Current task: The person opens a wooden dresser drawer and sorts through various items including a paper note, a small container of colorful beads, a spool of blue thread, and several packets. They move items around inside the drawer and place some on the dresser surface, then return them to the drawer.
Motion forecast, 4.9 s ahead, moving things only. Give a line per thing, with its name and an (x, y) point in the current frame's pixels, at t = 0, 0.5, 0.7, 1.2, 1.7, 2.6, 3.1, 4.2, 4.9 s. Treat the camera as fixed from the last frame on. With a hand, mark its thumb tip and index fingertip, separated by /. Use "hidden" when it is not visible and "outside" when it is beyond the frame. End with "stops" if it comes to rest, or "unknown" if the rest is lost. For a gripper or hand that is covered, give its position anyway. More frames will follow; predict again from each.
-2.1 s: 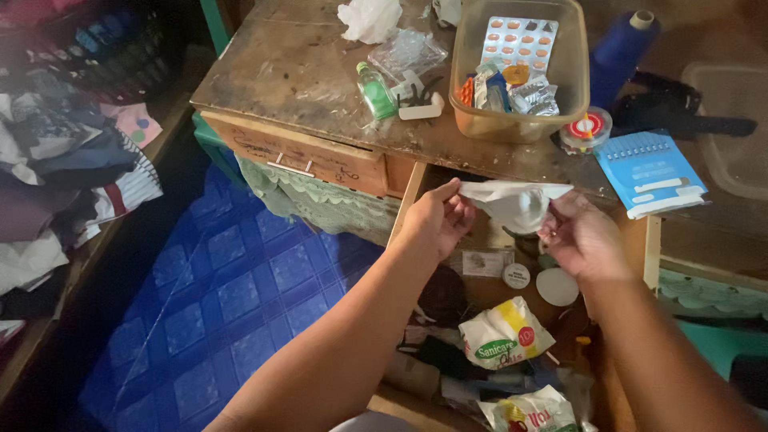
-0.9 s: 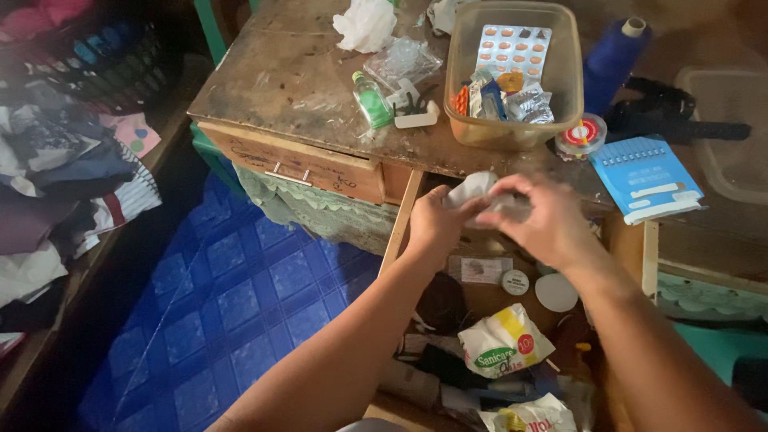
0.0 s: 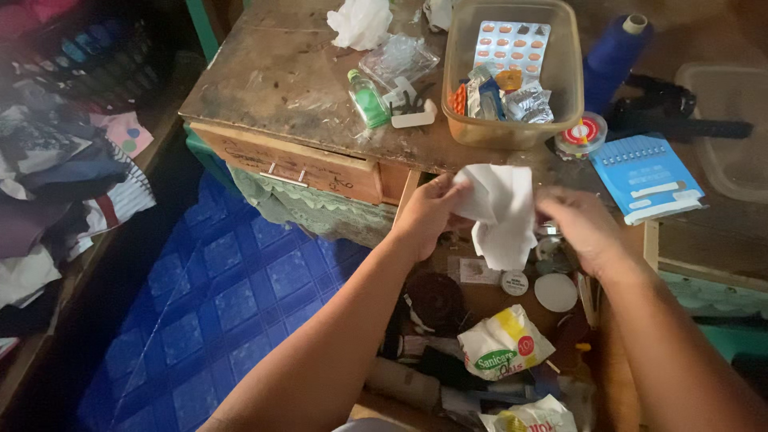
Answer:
white paper note: (500, 212) (475, 210) (482, 218) (482, 247) (477, 270) (479, 257) (477, 269) (497, 244) (369, 24)
left hand: (462, 183)/(472, 180) (464, 193)/(455, 185) (470, 203)/(458, 197) (449, 176)/(456, 180) (470, 182)/(479, 191) (478, 180)/(485, 182) (465, 195)/(464, 210) (505, 229)/(511, 202) (328, 3)/(336, 10)
right hand: (535, 200)/(527, 198) (480, 219)/(484, 209) (499, 209)/(499, 210) (589, 220)/(559, 206) (596, 290)/(551, 275) (557, 314)/(528, 310) (584, 280)/(545, 270) (517, 230)/(501, 222) (573, 230)/(565, 231)

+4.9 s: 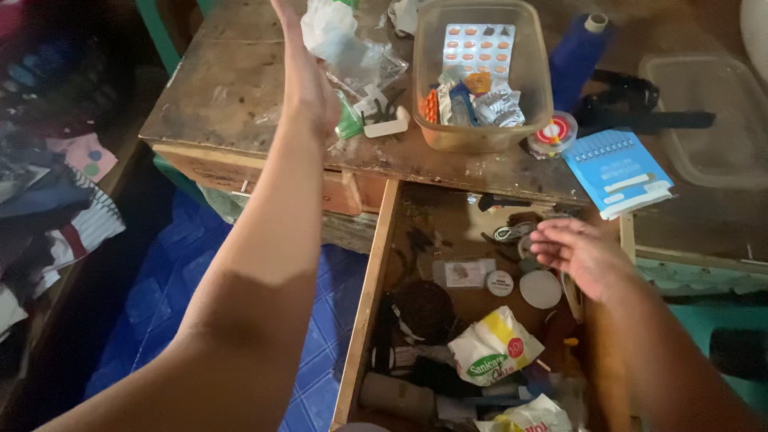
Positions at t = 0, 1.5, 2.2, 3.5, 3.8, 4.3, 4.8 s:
bunch of cotton swabs and clear stick: hidden hidden hidden (577, 230) (688, 216) (745, 225) (733, 217)
small clear labelled sachet: (466, 274) (468, 267) (473, 257) stops
left hand: (287, 18)/(298, 23) (379, 213)/(383, 212) (381, 213)/(387, 220) (463, 210)/(460, 208) (560, 213)/(547, 200) (610, 208)/(595, 182) (610, 211)/(608, 184)
right hand: (551, 230)/(543, 231) (484, 261)/(472, 256) (497, 250)/(492, 247) (622, 230)/(621, 227) (737, 234)/(733, 235) outside outside

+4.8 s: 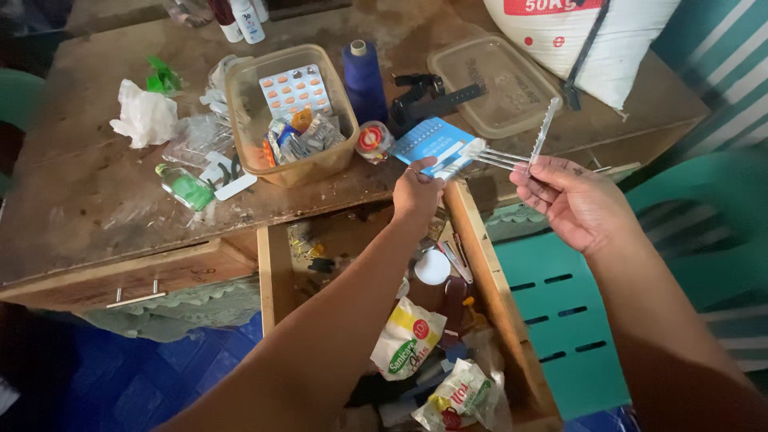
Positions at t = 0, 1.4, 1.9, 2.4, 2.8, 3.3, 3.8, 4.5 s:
blue spiral notepad: (437, 148) (440, 155) (446, 162) (442, 154) (415, 169) (427, 169) (443, 162) (436, 155)
bunch of cotton swabs and clear stick: (498, 158) (476, 183) (457, 168) (455, 159) (380, 159) (169, 170) (165, 184) (165, 184)
left hand: (442, 184)/(434, 164) (440, 184)/(430, 165) (442, 192)/(434, 166) (433, 182)/(413, 158) (360, 176)/(370, 173) (204, 168)/(200, 158) (363, 295)/(357, 294) (415, 359)/(392, 323)
right hand: (538, 166)/(533, 165) (496, 197)/(495, 187) (481, 172)/(481, 162) (492, 151)/(493, 144) (402, 141)/(400, 132) (423, 147)/(421, 141) (434, 209)/(429, 198) (420, 284)/(415, 279)

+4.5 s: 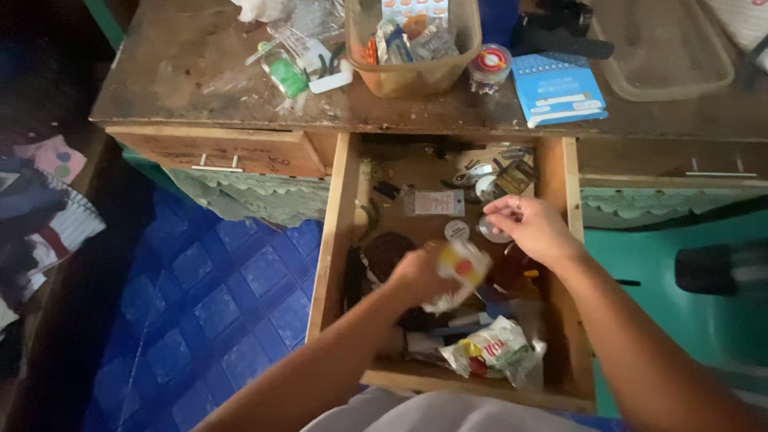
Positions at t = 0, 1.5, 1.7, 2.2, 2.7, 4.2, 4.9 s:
white and yellow Sanicare packet: (457, 274) (396, 207) (389, 218) (401, 233) (383, 234) (376, 263) (376, 263)
white and yellow Sanicare packet: (492, 349) (492, 349) (492, 349) (492, 349) (492, 349) (492, 349) (458, 284)
blue stapler: (470, 322) (477, 243) (477, 214) (419, 210) (413, 216) (407, 206) (407, 206)
left hand: (462, 288)/(447, 251) (405, 209)/(397, 199) (390, 213)/(371, 202) (421, 212)/(417, 216) (402, 219)/(372, 200) (336, 97)/(346, 90) (450, 275)/(438, 261)
right hand: (492, 219)/(487, 213) (490, 245)/(492, 227) (495, 220)/(499, 208) (439, 229)/(440, 217) (461, 326)/(461, 311) (517, 232)/(509, 229) (533, 227)/(527, 225)

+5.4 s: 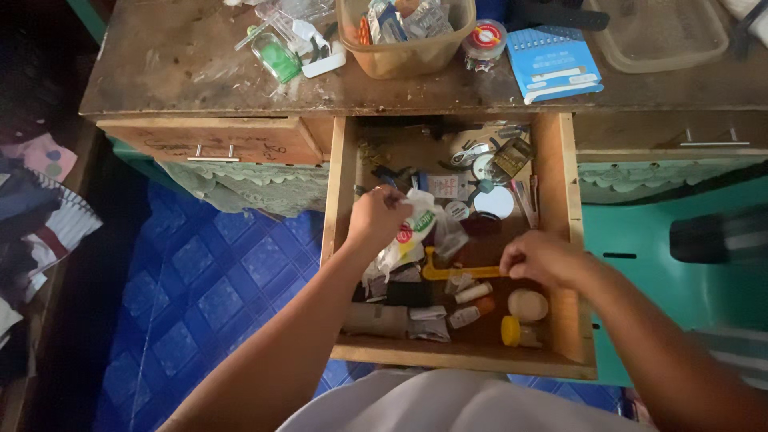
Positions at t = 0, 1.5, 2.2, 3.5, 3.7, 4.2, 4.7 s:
white and yellow Sanicare packet: (408, 233) (405, 239) (405, 243) (404, 302) (410, 302) stops
maroon stapler: (480, 226) (480, 226) (480, 226) (480, 226) (480, 226) (479, 205) (540, 21)
small bottle with orange cap: (472, 313) (502, 201) (487, 332) stops
small white tube: (473, 292) (473, 292) (459, 310) (516, 205) (498, 200) (480, 200) (442, 202)
left hand: (410, 210)/(401, 201) (403, 217)/(394, 210) (403, 220)/(394, 213) (404, 276)/(415, 263) (411, 277)/(422, 264) (413, 282)/(425, 270) (411, 283)/(425, 267)
right hand: (513, 278)/(506, 271) (526, 201)/(525, 197) (478, 308)/(474, 296) (519, 204)/(526, 195) (507, 195)/(511, 181) (496, 216)/(504, 191) (570, 46)/(594, 26)

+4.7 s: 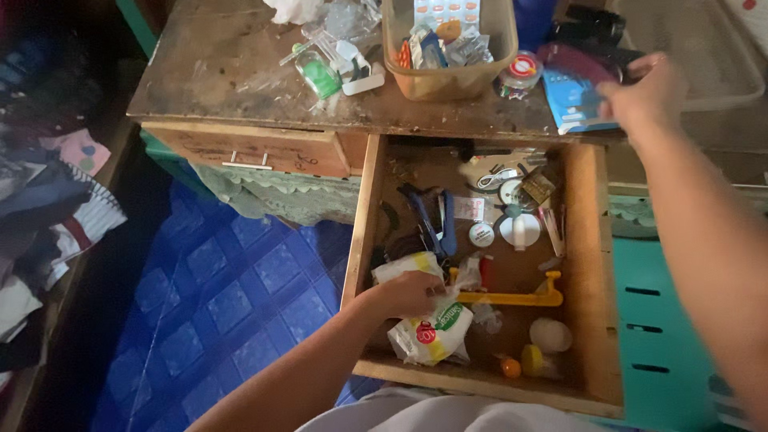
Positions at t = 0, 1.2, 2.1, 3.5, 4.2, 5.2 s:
black razor: hidden (488, 153) (483, 153) (473, 204) (542, 171) (540, 175)
left hand: (430, 309)/(444, 294) (433, 310)/(443, 298) (432, 306)/(443, 297) (436, 304)/(440, 295) (434, 308)/(440, 296) (432, 253)/(436, 245)
right hand: (605, 89)/(630, 72) (514, 183)/(518, 171) (502, 175)/(503, 157) (479, 220)/(481, 205) (521, 203)/(517, 198) (522, 231)/(514, 228)

